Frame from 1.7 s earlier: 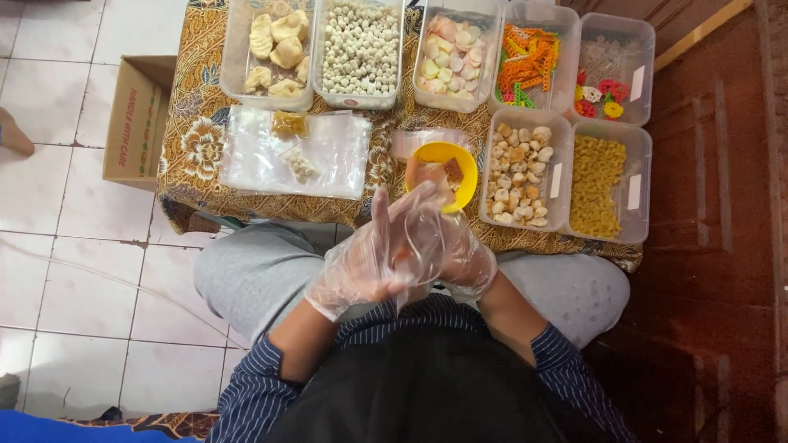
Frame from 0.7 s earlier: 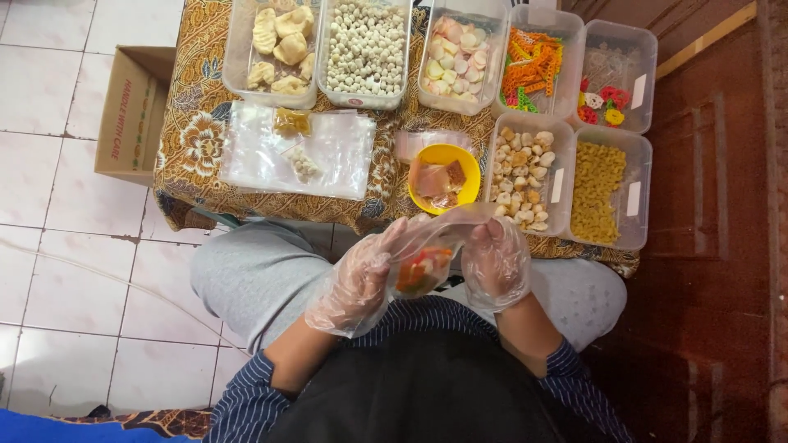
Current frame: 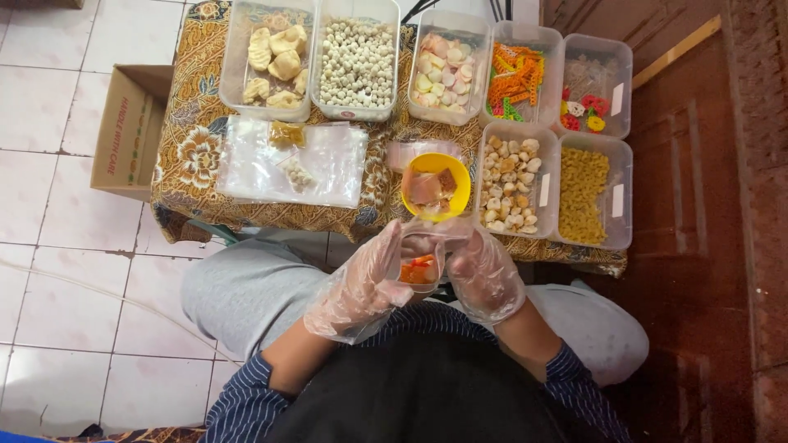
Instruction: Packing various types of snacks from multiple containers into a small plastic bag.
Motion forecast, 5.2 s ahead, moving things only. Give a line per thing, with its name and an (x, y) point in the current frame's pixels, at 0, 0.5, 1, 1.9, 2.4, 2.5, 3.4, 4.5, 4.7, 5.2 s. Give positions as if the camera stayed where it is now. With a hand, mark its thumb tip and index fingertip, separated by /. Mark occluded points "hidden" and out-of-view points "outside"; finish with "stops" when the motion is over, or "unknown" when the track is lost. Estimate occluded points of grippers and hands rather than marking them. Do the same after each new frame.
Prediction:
clear plastic bag of colorful snacks: (420, 261) (413, 258) (424, 246) (394, 246) (409, 260) (407, 258) (357, 248) (299, 227) (292, 224) (304, 237)
large cream dumpling: (288, 41) (288, 41) (288, 41) (288, 41) (288, 41) (288, 41) (288, 41) (286, 29) (282, 46) (375, 92)
left hand: (411, 311)/(405, 218) (416, 294)/(423, 231) (367, 198)/(395, 216) (328, 213)/(344, 208) (345, 225)/(368, 231) (334, 228)/(366, 232) (289, 232)/(320, 214) (217, 242)/(240, 201) (229, 213)/(243, 200) (237, 232)/(248, 200)
right hand: (440, 252)/(434, 238) (426, 296)/(423, 266) (472, 296)/(458, 294) (485, 272)/(447, 236) (454, 289)/(422, 263) (454, 287)/(425, 259) (398, 269)/(365, 236) (302, 62)/(266, 19) (300, 69)/(296, 54) (376, 102)/(367, 95)

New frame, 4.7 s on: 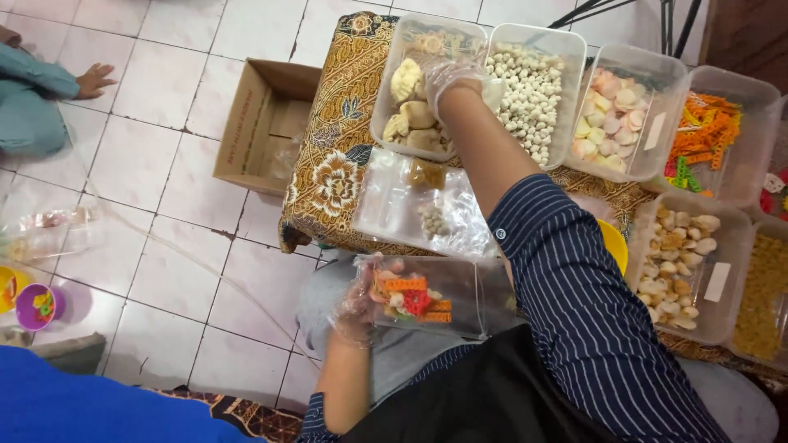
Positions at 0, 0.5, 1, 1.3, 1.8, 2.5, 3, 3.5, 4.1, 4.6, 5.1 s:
clear plastic bag of colorful snacks: (431, 295) (431, 299) (465, 303) (509, 333) (531, 331) (533, 332) (537, 329) (551, 347) (557, 354) (582, 383) (589, 394)
large cream dumpling: (433, 76) (562, 170) (615, 306) (646, 328) (660, 367) (648, 357) (651, 360) (612, 386) (598, 376) (597, 376) (602, 400)
left hand: (366, 268)/(386, 261) (365, 282)/(379, 248) (393, 292)/(398, 260) (445, 309)/(450, 268) (465, 294)/(478, 265) (480, 289)/(491, 275) (475, 288)/(493, 284) (475, 285)/(491, 292) (493, 295)/(511, 309) (527, 324)/(585, 352) (531, 319)/(577, 322)
right hand: (450, 106)/(445, 86) (564, 184)/(555, 175) (613, 327)/(635, 275) (649, 348)/(667, 304) (678, 381)/(677, 346) (675, 366)/(671, 338) (655, 383)/(672, 365) (647, 408)/(633, 392) (619, 400)/(607, 367) (619, 391)/(596, 369) (623, 430)/(598, 392)

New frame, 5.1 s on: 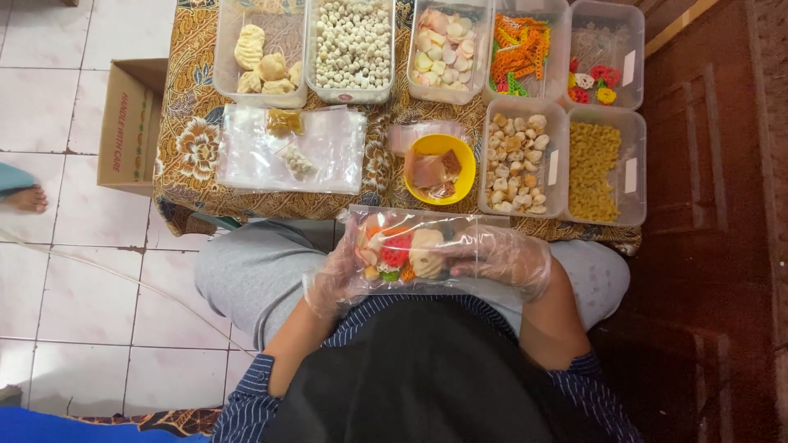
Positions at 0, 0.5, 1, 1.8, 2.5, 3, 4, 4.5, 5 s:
clear plastic bag of colorful snacks: (419, 251) (394, 249) (230, 214) (318, 202) (408, 242) (431, 249) (415, 243) (302, 226) (238, 218)
large cream dumpling: (427, 252) (396, 251) (240, 201) (328, 196) (426, 239) (445, 246) (421, 244) (299, 218) (235, 211)
small packet of white balls: (294, 160) (294, 160) (346, 153) (441, 140) (493, 218) (489, 233) (458, 221) (324, 196) (355, 194)
small packet of yellow-brown paste: (284, 122) (284, 122) (284, 122) (284, 122) (284, 122) (284, 122) (284, 122) (284, 122) (335, 147)
left hand: (354, 196)/(404, 198) (322, 218)/(362, 201) (140, 238)/(158, 194) (238, 206)/(266, 179) (340, 214)/(371, 197) (360, 223)/(386, 206) (342, 227)/(356, 208) (268, 235)/(277, 215) (215, 258)/(192, 211)
right hand: (449, 272)/(425, 248) (448, 263)/(413, 247) (334, 156)/(336, 120) (445, 137)/(445, 111) (516, 233)/(524, 219) (507, 241)/(497, 228) (448, 230)/(463, 224) (431, 149)/(419, 145) (277, 110)/(272, 108)

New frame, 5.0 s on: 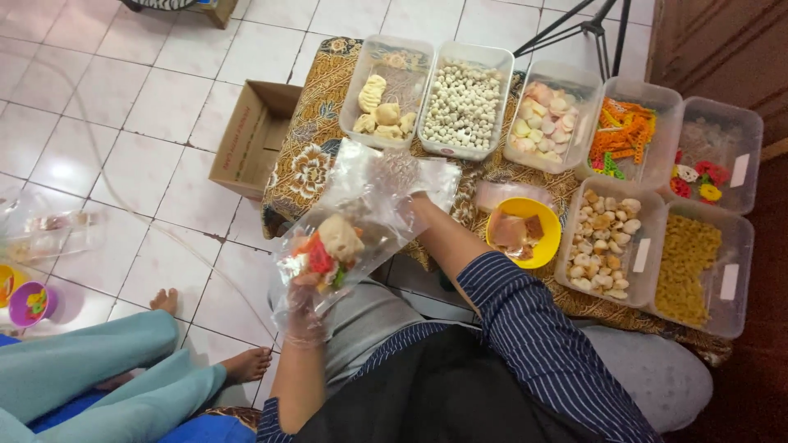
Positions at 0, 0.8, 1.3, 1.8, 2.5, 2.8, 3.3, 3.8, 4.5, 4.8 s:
clear plastic bag of colorful snacks: (341, 244) (449, 261) (492, 306) (479, 297) (487, 310) (491, 313) (489, 313) (465, 311) (424, 287) (426, 282)
large cream dumpling: (340, 237) (452, 258) (481, 297) (466, 289) (476, 301) (480, 307) (478, 305) (450, 304) (406, 285) (409, 282)
small packet of white balls: (445, 242) (487, 247) (516, 278) (496, 270) (510, 283) (514, 287) (511, 294) (480, 290) (428, 268) (431, 266)
small packet of yellow-brown paste: (432, 195) (535, 270) (532, 333) (510, 313) (524, 322) (528, 326) (525, 334) (476, 320) (434, 300) (437, 296)
left hand: (317, 277)/(304, 230) (382, 254)/(410, 233) (418, 264)/(459, 259) (417, 259)/(453, 258) (418, 259)/(463, 272) (421, 259)/(471, 279) (427, 259)/(473, 280) (408, 266)/(441, 283) (371, 256)/(405, 247) (379, 257)/(408, 246)
right hand: (383, 150)/(378, 147) (544, 278)/(556, 255) (545, 324)/(533, 305) (517, 329)/(513, 292) (518, 330)/(508, 293) (523, 340)/(512, 294) (519, 338)/(519, 309) (497, 341)/(514, 318) (503, 243)/(528, 220) (517, 225)/(523, 213)

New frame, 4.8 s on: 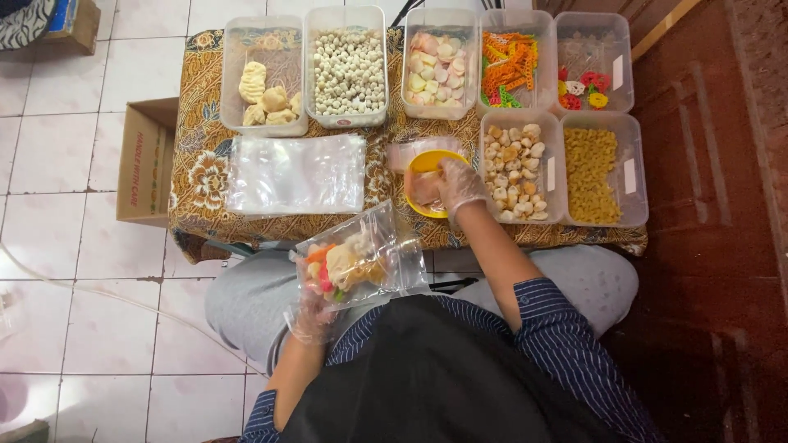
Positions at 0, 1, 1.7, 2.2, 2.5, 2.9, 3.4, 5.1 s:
clear plastic bag of colorful snacks: (359, 260) (398, 260) (390, 263) (364, 244) (367, 242) (367, 244) (385, 256) (471, 269)
large cream dumpling: (342, 265) (388, 262) (374, 264) (349, 247) (353, 247) (352, 250) (374, 259) hidden
small packet of white balls: (359, 242) (411, 239) (393, 243) (363, 225) (368, 224) (368, 226) (393, 236) hidden
small packet of yellow-brown paste: (372, 269) (420, 268) (408, 271) (382, 248) (387, 247) (386, 248) (410, 261) hidden
red-brown seasoning sachet: hidden (440, 251) (405, 248) (374, 224) (380, 224) (380, 226) (405, 239) hidden
small pale seasoning sachet: hidden hidden hidden hidden hidden (466, 163) (437, 221) hidden
left hand: (305, 249)/(332, 230) (358, 254)/(366, 231) (347, 241)/(371, 259) (338, 232)/(364, 245) (338, 235)/(364, 246) (334, 242)/(363, 248) (336, 250)/(366, 248) (435, 257)/(432, 202)
right hand: (436, 181)/(439, 167) (444, 255)/(451, 247) (466, 223)/(454, 216) (433, 194)/(438, 193) (442, 184)/(447, 184) (463, 168)/(469, 154) (437, 233)/(460, 220) (505, 255)/(461, 239)

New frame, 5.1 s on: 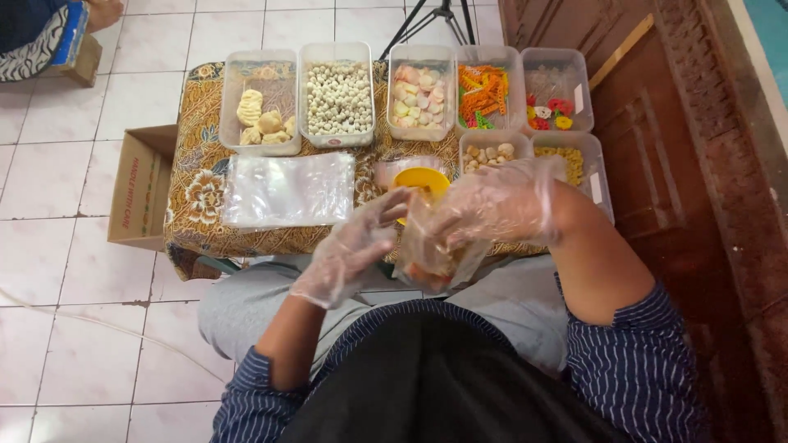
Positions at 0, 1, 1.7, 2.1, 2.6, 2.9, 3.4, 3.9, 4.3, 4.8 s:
clear plastic bag of colorful snacks: (437, 246) (426, 284) (413, 266) (409, 264) (405, 267) (400, 265) (392, 267) (390, 271) (380, 273) (386, 262)
left hand: (406, 241)/(406, 199) (423, 255)/(423, 245) (408, 238)/(410, 222) (393, 255)/(400, 236) (385, 275)/(398, 251) (380, 276)/(394, 250) (383, 278)/(392, 255) (396, 273)/(389, 254) (380, 265)/(373, 257) (374, 253)/(374, 251)
right hand: (464, 229)/(428, 224) (418, 248)/(414, 236) (475, 236)/(456, 238) (452, 255)/(442, 255) (437, 252)/(428, 251) (414, 261)/(410, 251) (402, 257)/(390, 257) (396, 266)/(391, 252) (395, 265)/(390, 265) (401, 255)/(404, 245)

